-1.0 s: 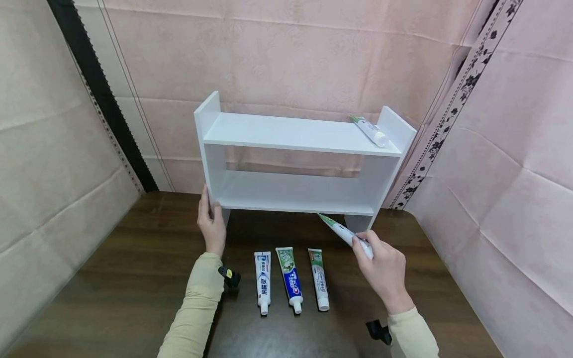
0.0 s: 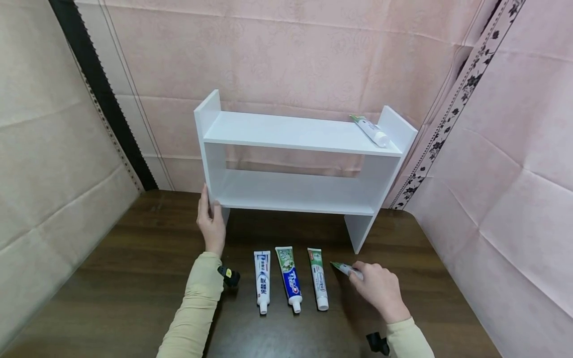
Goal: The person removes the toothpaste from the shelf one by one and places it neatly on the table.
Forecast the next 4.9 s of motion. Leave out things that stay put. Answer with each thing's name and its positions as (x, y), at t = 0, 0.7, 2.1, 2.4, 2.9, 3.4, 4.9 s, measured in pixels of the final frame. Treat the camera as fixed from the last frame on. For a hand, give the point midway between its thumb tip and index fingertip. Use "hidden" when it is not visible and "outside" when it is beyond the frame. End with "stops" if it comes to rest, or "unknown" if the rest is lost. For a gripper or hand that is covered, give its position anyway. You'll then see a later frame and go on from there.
white and green toothpaste tube: (353, 273) (347, 279) (347, 285) stops
white and green toothpaste tube: (372, 131) (372, 131) (372, 131) (372, 131) (371, 130) (369, 132) (386, 171)
right hand: (351, 272) (346, 282) (361, 225) (379, 178) (372, 128) (371, 135) (394, 182)

